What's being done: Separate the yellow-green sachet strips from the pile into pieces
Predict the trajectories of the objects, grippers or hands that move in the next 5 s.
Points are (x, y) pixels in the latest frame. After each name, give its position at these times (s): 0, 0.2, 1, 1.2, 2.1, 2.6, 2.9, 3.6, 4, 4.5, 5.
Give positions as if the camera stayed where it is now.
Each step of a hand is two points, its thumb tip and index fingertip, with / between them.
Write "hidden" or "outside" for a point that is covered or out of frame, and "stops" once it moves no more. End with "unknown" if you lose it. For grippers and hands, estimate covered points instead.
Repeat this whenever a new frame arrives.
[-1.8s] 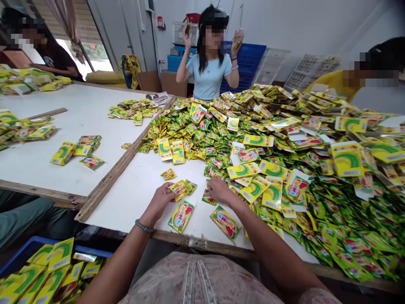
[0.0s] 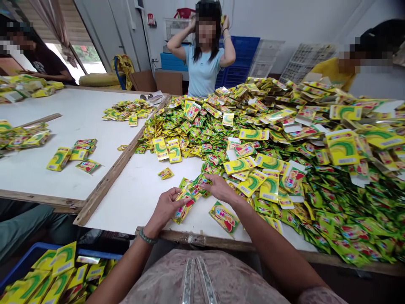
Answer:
yellow printed carton: (184, 208) (185, 209) (181, 210) (182, 211) (174, 217) (105, 161) (107, 148) stops
yellow printed carton: (223, 217) (223, 217) (223, 217) (223, 217) (223, 217) (223, 217) (223, 217) (223, 217) (223, 217) (223, 217) (239, 215)
small yellow sachet: (166, 174) (166, 174) (166, 174) (166, 174) (166, 174) (166, 174) (167, 173) (194, 190) (208, 194) (218, 195) (244, 199)
small green sachet: (185, 184) (185, 184) (185, 184) (185, 184) (185, 184) (185, 185) (186, 190) (199, 197) hidden hidden hidden
small green sachet: (200, 186) (197, 188) (189, 195) (190, 196) hidden hidden hidden hidden hidden hidden hidden
left hand: (190, 200)/(184, 194) (192, 202)/(188, 196) (188, 197)/(188, 191) (188, 201)/(188, 193) (183, 199)/(183, 196) (143, 157)/(134, 154) (169, 178)/(165, 172) (197, 195)/(193, 185) (207, 193)/(201, 191) (212, 194)/(209, 191) (229, 222)/(230, 192)
right hand: (198, 184)/(200, 188) (195, 188)/(201, 190) (194, 191)/(193, 191) (192, 193)/(193, 190) (180, 205)/(179, 192) (187, 181)/(188, 178) (189, 191)/(188, 186) (200, 192)/(199, 182) (220, 189)/(222, 185) (217, 191)/(218, 192) (245, 196)/(246, 192)

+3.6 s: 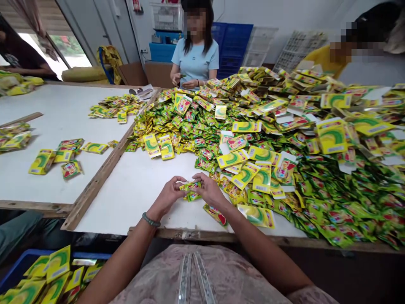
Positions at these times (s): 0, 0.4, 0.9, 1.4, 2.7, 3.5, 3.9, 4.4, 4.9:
yellow printed carton: (216, 215) (216, 215) (216, 215) (217, 210) (189, 200) (176, 205) (64, 166) (48, 165) (48, 165)
small yellow sachet: (187, 187) (201, 190) (211, 191) (237, 193) (201, 186) hidden hidden hidden hidden
small green sachet: hidden hidden (200, 182) (200, 182) (200, 182) (200, 182) (200, 182) (194, 180) (197, 191)
small yellow sachet: hidden hidden hidden hidden hidden hidden hidden (209, 180) (198, 187)
left hand: (191, 191)/(187, 181) (200, 189)/(195, 187) (205, 190)/(202, 187) (223, 216)/(223, 187) (196, 198)/(195, 193) (183, 196)/(182, 191) (144, 162)/(135, 154) (197, 185)/(193, 181) (200, 188)/(196, 185)
right hand: (193, 188)/(192, 178) (214, 185)/(216, 180) (210, 186)/(212, 187) (239, 190)/(240, 185) (198, 186)/(196, 182) (186, 194)/(184, 191) (216, 184)/(212, 173) (215, 181)/(215, 178) (207, 188)/(208, 184)

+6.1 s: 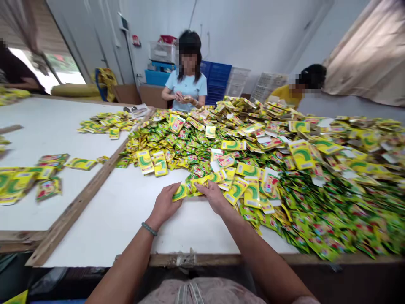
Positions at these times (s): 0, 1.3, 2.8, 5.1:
yellow printed carton: (183, 191) (185, 191) (84, 168) (77, 170)
yellow printed carton: (213, 178) (213, 178) (213, 178) (207, 171)
left hand: (182, 198)/(183, 184) (184, 190)/(181, 188) (134, 161)/(125, 156) (213, 179)/(212, 173)
right hand: (196, 184)/(196, 183) (191, 184)/(187, 186) (186, 193)/(182, 186) (220, 167)/(216, 165)

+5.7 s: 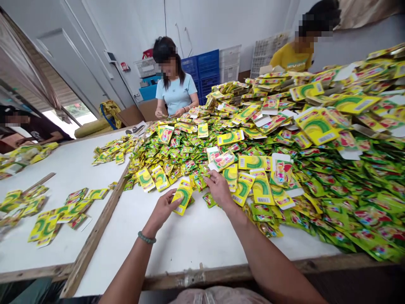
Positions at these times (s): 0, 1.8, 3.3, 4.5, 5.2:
yellow printed carton: (182, 197) (171, 204) (179, 216) hidden (81, 225)
yellow-green sachet bunch: (200, 180) (191, 186) (185, 200) hidden hidden
left hand: (182, 199)/(182, 190) (173, 206)/(174, 198) (180, 216)/(183, 207) (111, 198)/(83, 199) (183, 202)/(180, 195)
right hand: (204, 178)/(207, 179) (194, 186)/(197, 188) (186, 201)/(189, 197) (207, 190)/(206, 189) (202, 194)/(207, 195)

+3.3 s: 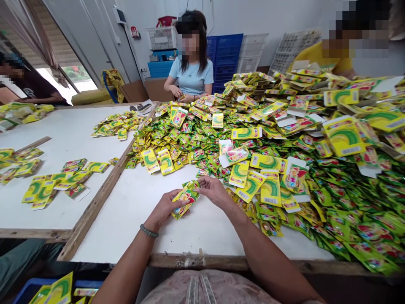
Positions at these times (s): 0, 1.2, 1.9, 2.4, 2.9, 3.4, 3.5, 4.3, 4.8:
yellow printed carton: (184, 201) hidden (84, 195) stops
yellow printed carton: (165, 161) (165, 161) (165, 161) (165, 161) (165, 161) (165, 161) (165, 161) (165, 157) (168, 169)
small green sachet: (192, 188) (192, 188) (188, 186) (181, 186) stops
yellow-green sachet bunch: hidden hidden (217, 186) (238, 186) (201, 187) (197, 194) (196, 194) (215, 179) (211, 182)
left hand: (189, 202)/(190, 193) (116, 173)/(86, 169) (188, 189)/(185, 181) (222, 200)/(228, 199) (193, 188)/(191, 185) (193, 189)/(195, 187) (195, 189)/(194, 188) (180, 163)/(173, 164) (172, 178)/(160, 166)
right hand: (195, 188)/(197, 184) (215, 180)/(214, 179) (211, 183)/(215, 185) (235, 178)/(235, 175) (200, 181)/(200, 182) (199, 189)/(198, 184) (198, 189)/(198, 182) (205, 179)/(206, 175) (202, 182)/(201, 179)

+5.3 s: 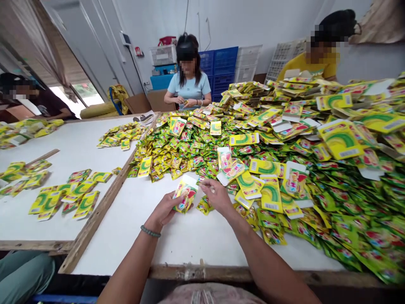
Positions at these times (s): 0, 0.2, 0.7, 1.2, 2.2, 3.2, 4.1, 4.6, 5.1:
yellow printed carton: (185, 194) (189, 199) (189, 209) (190, 198) (192, 202) (190, 198) (179, 195) (188, 197) (185, 209)
left hand: (186, 195)/(190, 193) (193, 202)/(195, 198) (191, 201)/(189, 194) (187, 201)/(186, 193) (192, 206)/(191, 194) (199, 209)/(193, 197) (159, 185)/(183, 183) (185, 200)/(188, 188) (182, 193)/(198, 201)
right hand: (201, 187)/(200, 186) (201, 188)/(202, 184) (192, 205)/(196, 200) (198, 194)/(202, 197) (194, 201)/(191, 200) (194, 193)/(196, 179) (198, 205)/(181, 193) (200, 194)/(196, 180) (192, 204)/(190, 184)

